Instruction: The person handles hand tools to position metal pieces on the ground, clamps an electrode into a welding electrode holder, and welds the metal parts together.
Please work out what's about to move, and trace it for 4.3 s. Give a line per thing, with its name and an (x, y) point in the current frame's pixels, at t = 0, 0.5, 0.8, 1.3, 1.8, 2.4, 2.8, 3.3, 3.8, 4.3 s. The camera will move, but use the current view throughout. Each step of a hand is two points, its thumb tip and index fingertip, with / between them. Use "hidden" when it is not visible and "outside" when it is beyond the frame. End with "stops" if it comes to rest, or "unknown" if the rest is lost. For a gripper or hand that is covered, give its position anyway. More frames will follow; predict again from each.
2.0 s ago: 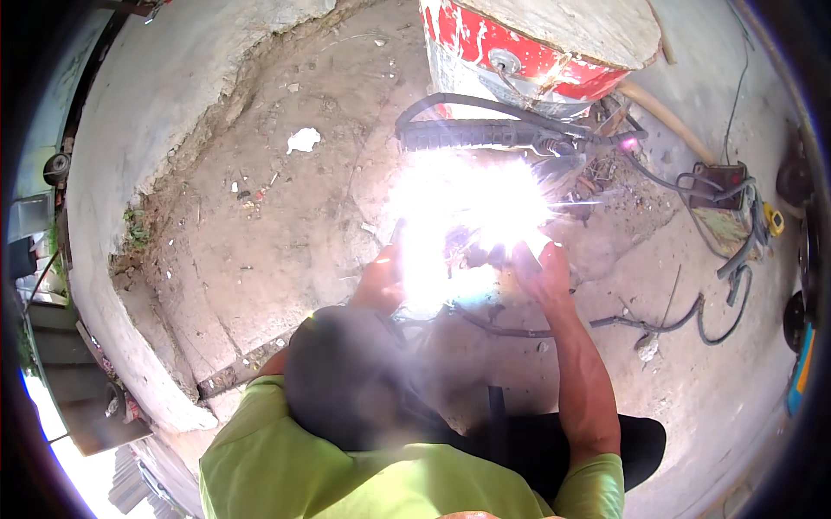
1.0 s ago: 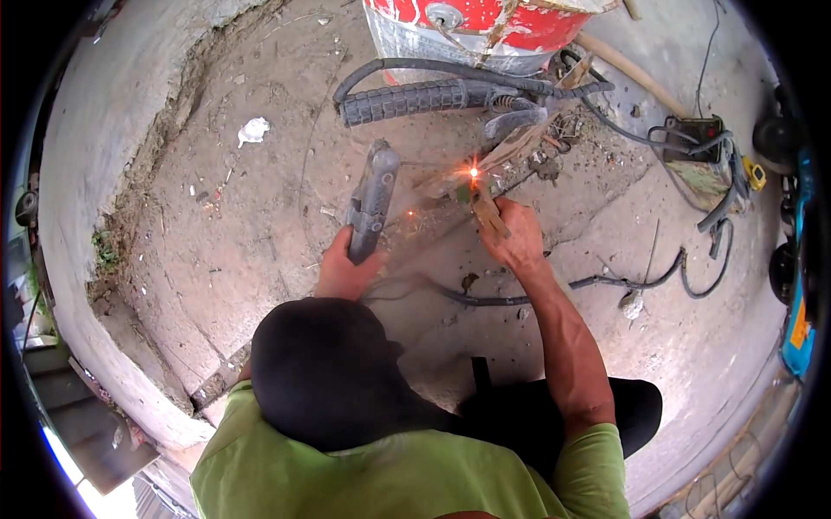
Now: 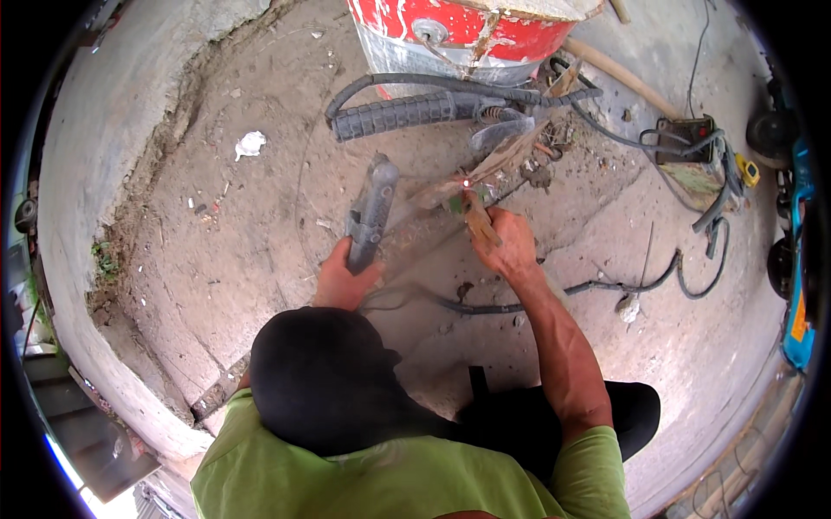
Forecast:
grey welding electrode holder with rod: (371, 211) (393, 191) (355, 207) (366, 213) stops
right hand: (472, 220)/(483, 224) (487, 228)/(497, 226) (470, 220)/(484, 224) (476, 224)/(485, 228) (475, 225)/(487, 227) (473, 225)/(485, 225) (491, 230)/(492, 219) (475, 227)/(486, 227) stops

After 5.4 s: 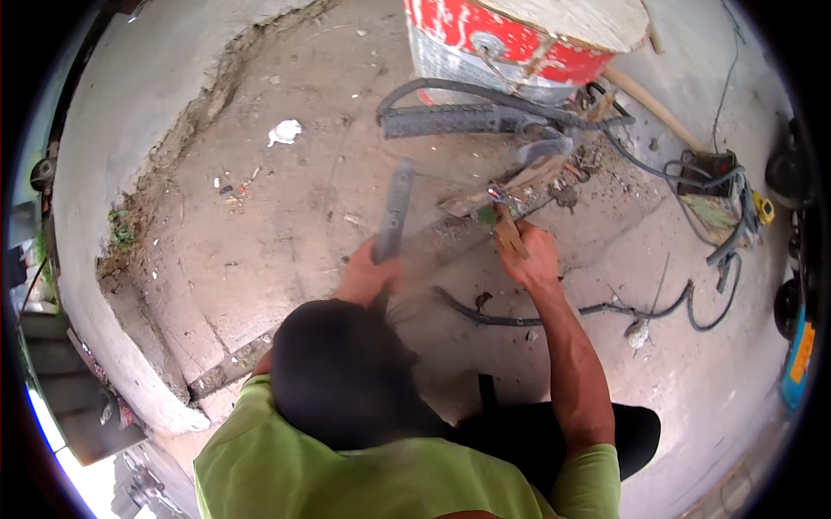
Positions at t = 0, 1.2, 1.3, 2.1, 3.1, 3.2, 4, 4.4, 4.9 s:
left hand: (399, 262)/(394, 250) (396, 266)/(376, 243) (399, 266)/(379, 240) (401, 267)/(385, 243) (395, 265)/(383, 253) (395, 266)/(383, 253) (403, 268)/(387, 248) (403, 268)/(389, 247) (402, 265)/(390, 255)

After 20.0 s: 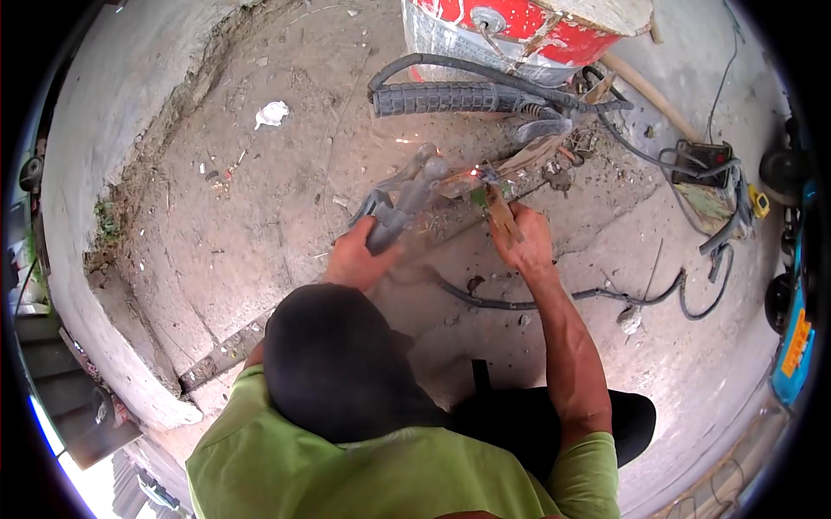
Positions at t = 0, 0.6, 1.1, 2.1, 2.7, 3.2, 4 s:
grey welding electrode holder with rod: (405, 200) (375, 218) (387, 188) (396, 195) (398, 195) (407, 191) (394, 194)
right hand: (493, 217)/(505, 221) (492, 211)/(502, 213) (493, 217)/(506, 220) (495, 214)/(505, 223) (494, 216)/(506, 220) (510, 225)/(509, 217) (494, 218)/(508, 220)

